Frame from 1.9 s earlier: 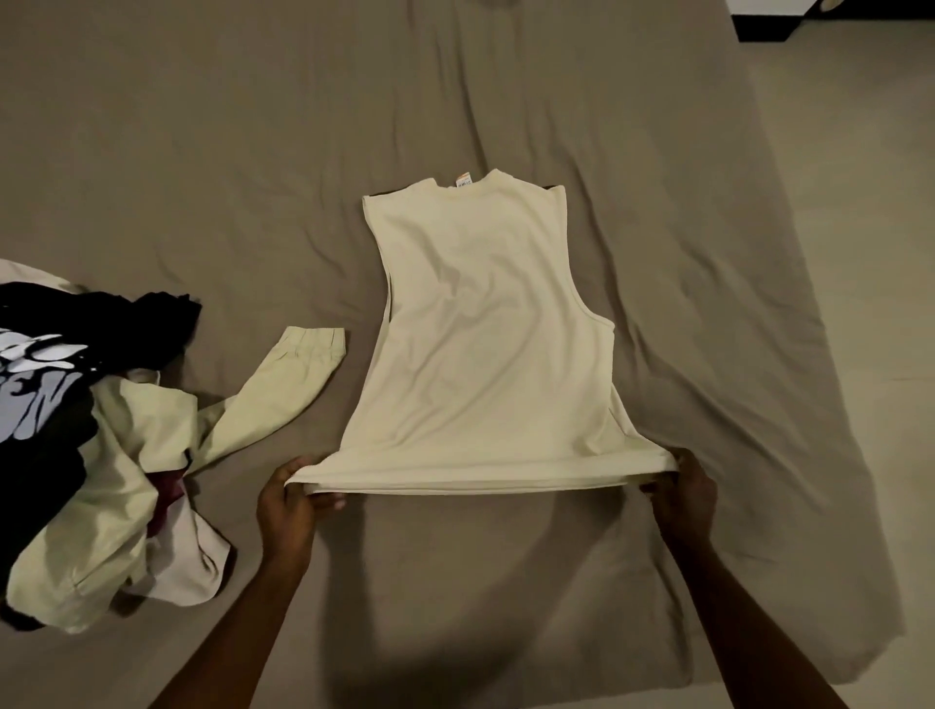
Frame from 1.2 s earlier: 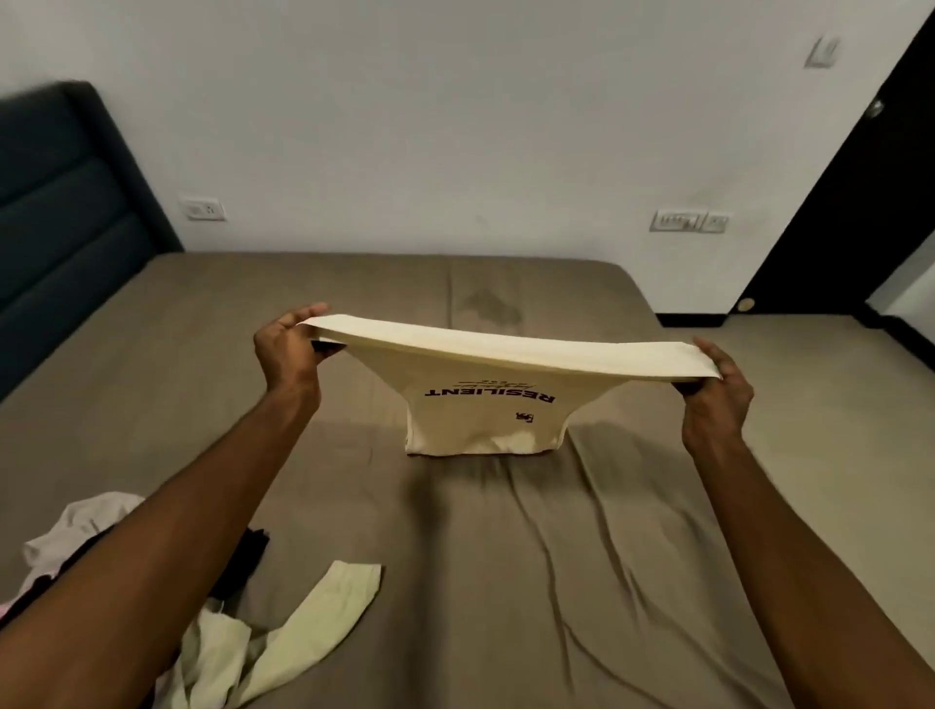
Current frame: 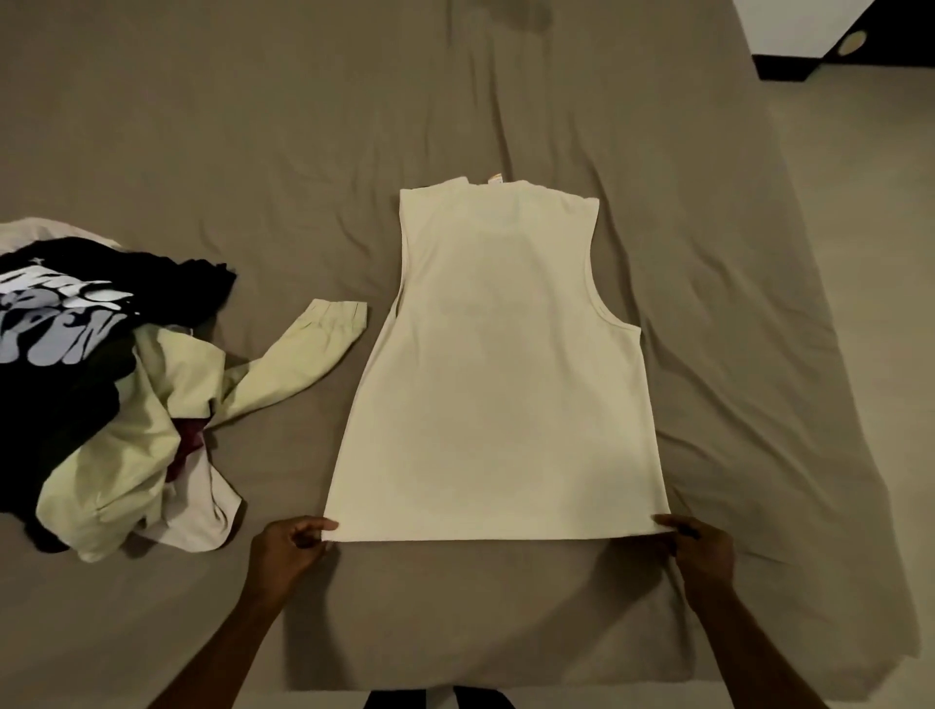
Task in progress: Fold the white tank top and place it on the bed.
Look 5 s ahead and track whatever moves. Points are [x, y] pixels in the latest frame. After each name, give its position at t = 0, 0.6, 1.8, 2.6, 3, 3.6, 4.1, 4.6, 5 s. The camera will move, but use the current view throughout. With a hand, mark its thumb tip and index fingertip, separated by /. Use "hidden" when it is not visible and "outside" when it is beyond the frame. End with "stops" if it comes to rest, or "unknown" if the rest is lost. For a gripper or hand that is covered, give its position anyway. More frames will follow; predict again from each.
left hand: [329, 553]/[334, 531] [350, 389]/[366, 378] [389, 349]/[385, 318] [380, 275]/[378, 278] [418, 204]/[406, 211] [420, 187]/[403, 204] [406, 194]/[390, 200] [424, 388]/[395, 362] [367, 435]/[331, 413]
right hand: [667, 550]/[657, 522] [611, 478]/[609, 460] [398, 377]/[395, 357] [453, 348]/[448, 331] [577, 246]/[586, 244] [586, 224]/[591, 230] [587, 199]/[600, 218] [571, 365]/[592, 336] [612, 405]/[642, 373]

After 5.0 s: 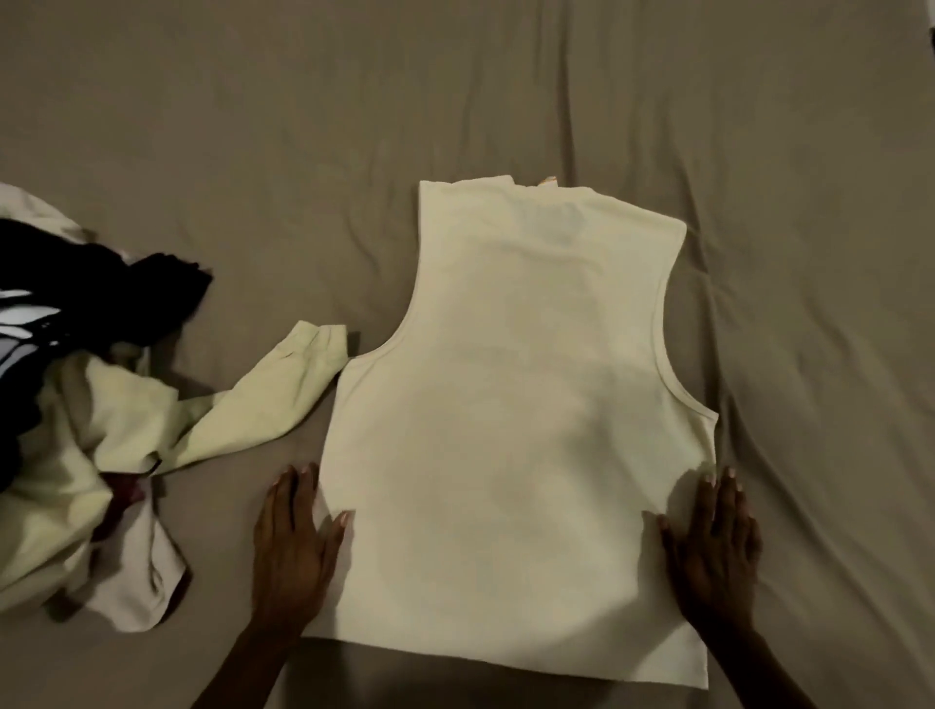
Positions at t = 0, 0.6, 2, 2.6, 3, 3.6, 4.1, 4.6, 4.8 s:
white tank top: [526, 431] [549, 411] [566, 418] [561, 421] [564, 410] [558, 401] stops
left hand: [344, 515]/[304, 475] [316, 546]/[301, 540] [497, 672]/[502, 631] [521, 590]/[500, 589] [467, 316]/[456, 312] [482, 258]/[495, 219] [476, 244]/[459, 209] [483, 253]/[495, 201] [487, 285]/[494, 220]
right hand: [666, 522]/[714, 482] [325, 414]/[350, 395] [523, 400]/[537, 401] [534, 395]/[547, 389] [555, 385]/[547, 389] [545, 383]/[546, 383] stops

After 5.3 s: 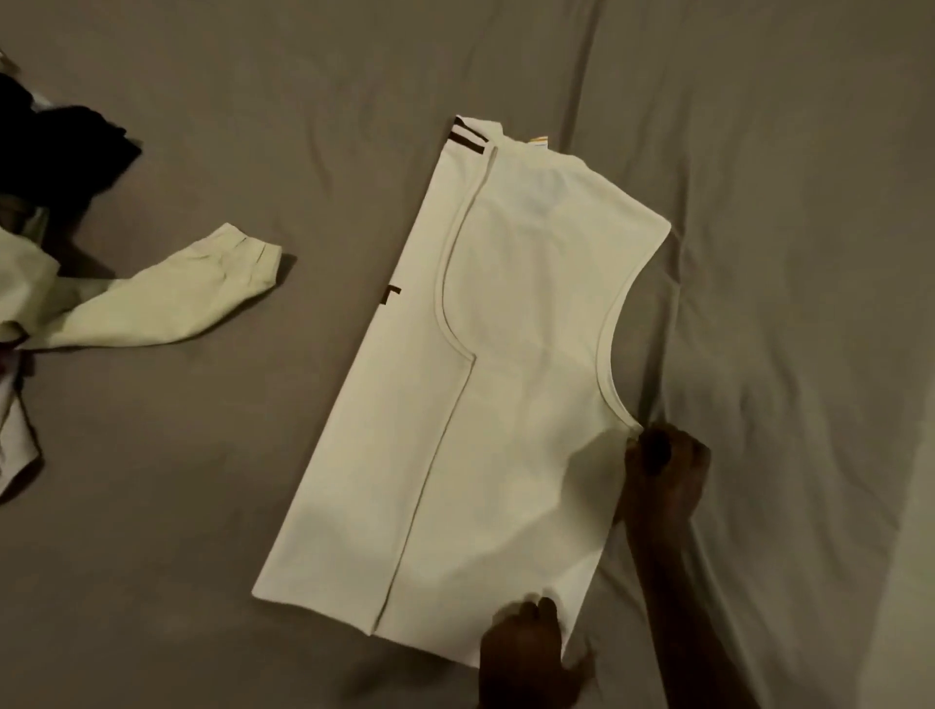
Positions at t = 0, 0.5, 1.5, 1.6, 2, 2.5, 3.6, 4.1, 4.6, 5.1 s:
white tank top: [475, 395] [475, 394] [468, 380] [467, 381] [464, 380] [465, 386] [464, 371] [462, 364] [457, 375] [457, 375]
left hand: [594, 697]/[549, 664] outside/[559, 688] [388, 617]/[382, 604] [384, 617]/[376, 603] [388, 608]/[366, 615] [521, 388]/[509, 380] [629, 219]/[592, 208] [608, 193]/[587, 173] [533, 391]/[526, 335] [276, 509]/[340, 452]
right hand: [636, 449]/[655, 433] [628, 422]/[638, 428] [506, 378]/[505, 360] [500, 366]/[502, 355] [487, 372]/[500, 351] [588, 350]/[584, 333] [566, 341]/[591, 292] [554, 335]/[592, 290] [542, 342]/[590, 291] [472, 592]/[484, 548]

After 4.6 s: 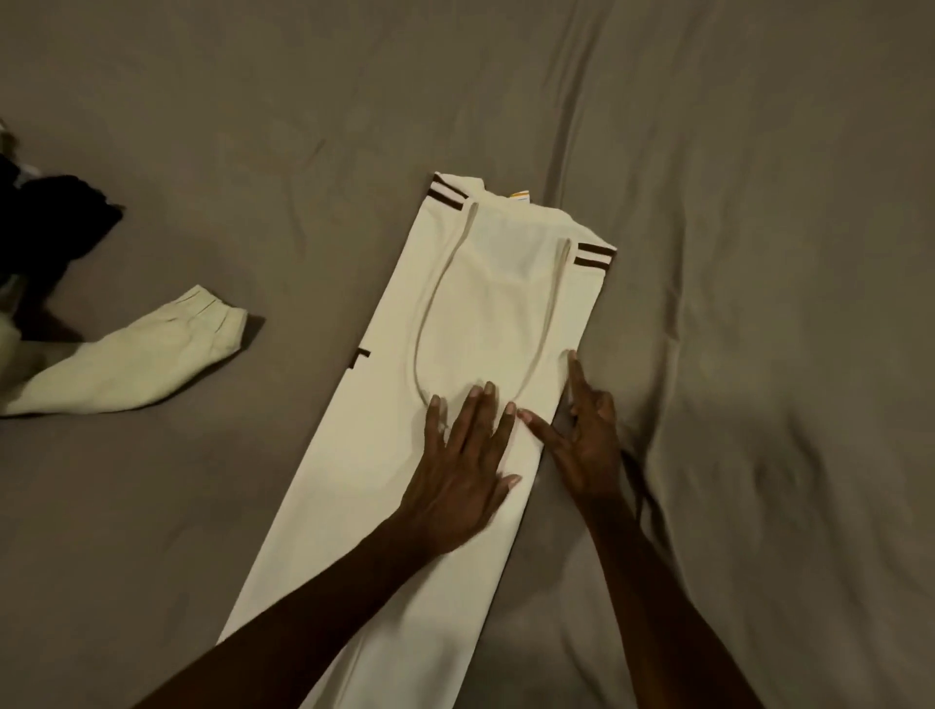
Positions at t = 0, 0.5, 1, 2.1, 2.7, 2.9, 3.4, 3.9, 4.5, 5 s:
white tank top: [438, 439] [438, 439] [441, 446] [451, 404] [418, 487] [419, 482] [417, 482] [419, 474] [456, 380] [447, 384]
left hand: [514, 468]/[505, 405] [221, 604]/[293, 540] [218, 642]/[253, 615] [285, 493]/[283, 514] [279, 535]/[273, 522] [288, 489]/[291, 475] [242, 519]/[256, 476] [248, 537]/[295, 520] [360, 331]/[378, 343] [347, 401]/[374, 372]
right hand: [525, 411]/[578, 355] outside/[453, 658] outside/[421, 690] [495, 563]/[484, 556] [474, 613]/[475, 609] [491, 571]/[489, 573] [505, 605]/[525, 577] [477, 605]/[477, 562] [540, 415]/[522, 410] [514, 460]/[499, 430]

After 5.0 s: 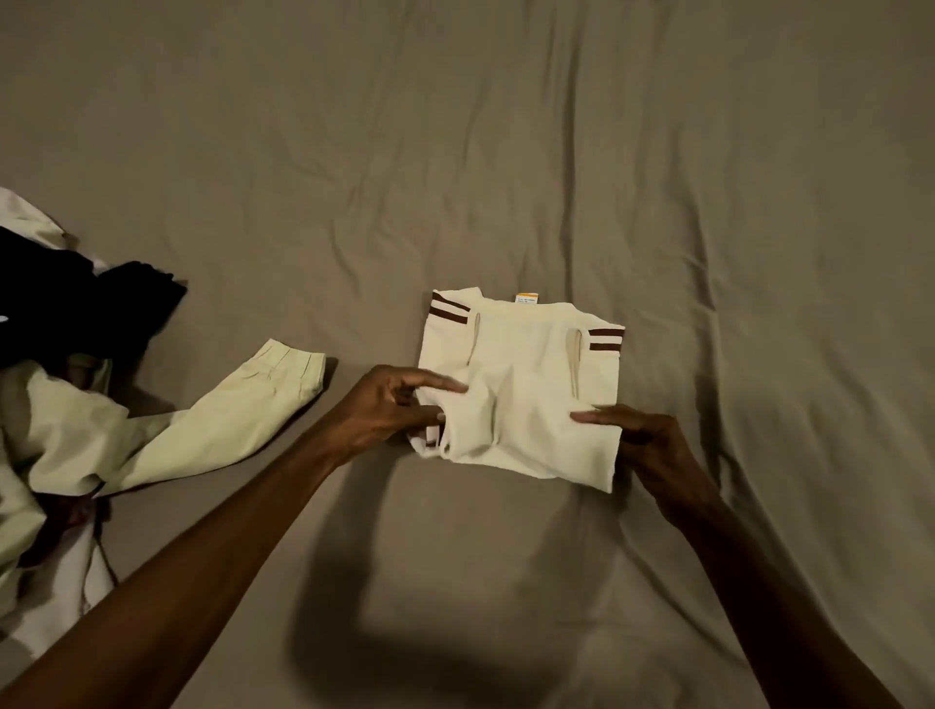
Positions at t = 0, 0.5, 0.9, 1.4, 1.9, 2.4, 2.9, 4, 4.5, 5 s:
white tank top: [519, 387] [514, 432] [521, 387] [517, 389] [518, 400] [517, 396] [517, 396] [488, 494] [481, 461] [478, 459]
left hand: [443, 417]/[460, 386] [407, 448]/[434, 451] [434, 323]/[452, 332] [426, 366]/[438, 373] [428, 366]/[417, 384] [467, 396]/[454, 344] [484, 410]/[466, 344] [406, 359]/[397, 381] [362, 384]/[357, 398] [437, 503]/[440, 498]
right hand: [600, 443]/[582, 418] [596, 497]/[579, 507] [625, 370]/[598, 376] [604, 398]/[595, 402] [590, 438]/[614, 431] [561, 441]/[597, 398] [514, 452]/[558, 388] [596, 439]/[586, 435] [585, 414]/[611, 419] [506, 398]/[523, 375]

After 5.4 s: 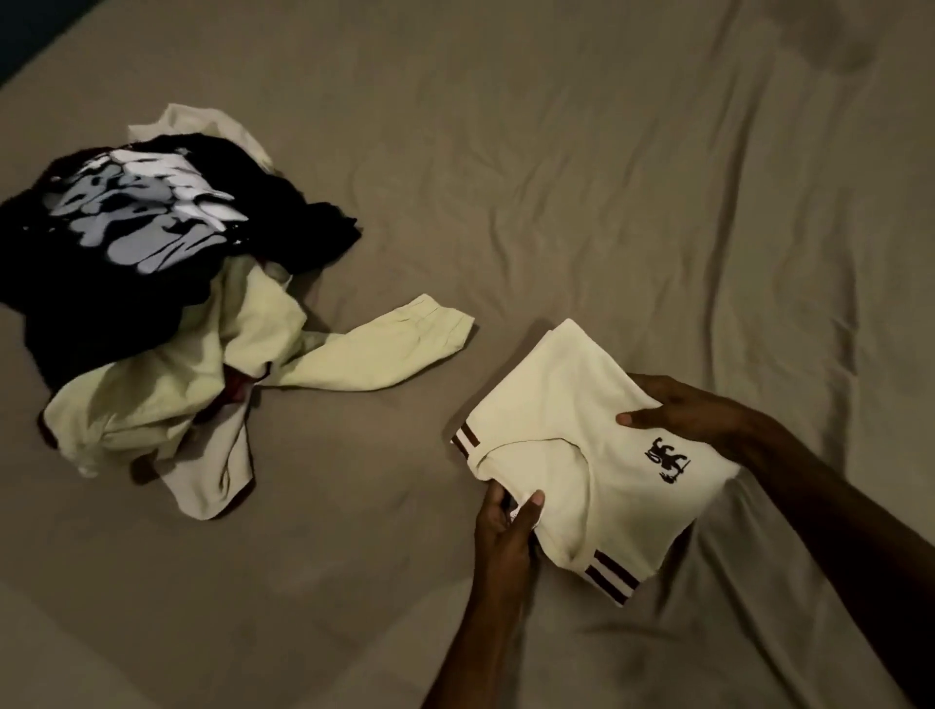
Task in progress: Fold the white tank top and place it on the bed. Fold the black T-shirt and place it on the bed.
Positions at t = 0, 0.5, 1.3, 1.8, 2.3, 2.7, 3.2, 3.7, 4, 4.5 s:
white tank top: [592, 456] [403, 564] [138, 641] [124, 610] [113, 602] stops
black T-shirt with white lettering: [161, 227] [161, 227] [161, 227] [161, 227] [161, 227] [146, 231] [95, 229] [170, 218] [253, 358] [423, 381]
pale yellow-green garment: [226, 351] [226, 351] [226, 351] [251, 342] [266, 346] stops
left hand: [540, 495]/[526, 466] [337, 586]/[319, 550] [131, 649]/[112, 653] [78, 594]/[65, 588] [77, 579]/[25, 569] [45, 539]/[19, 512] [29, 384]/[63, 391] [48, 308]/[103, 319] outside/[142, 309] unknown
right hand: [618, 419]/[597, 391] [445, 507]/[427, 470] [273, 478]/[281, 464] [308, 299]/[314, 279] [181, 289]/[130, 250] [145, 232]/[112, 213] [8, 197]/outside outside outside [613, 351]/[452, 367]

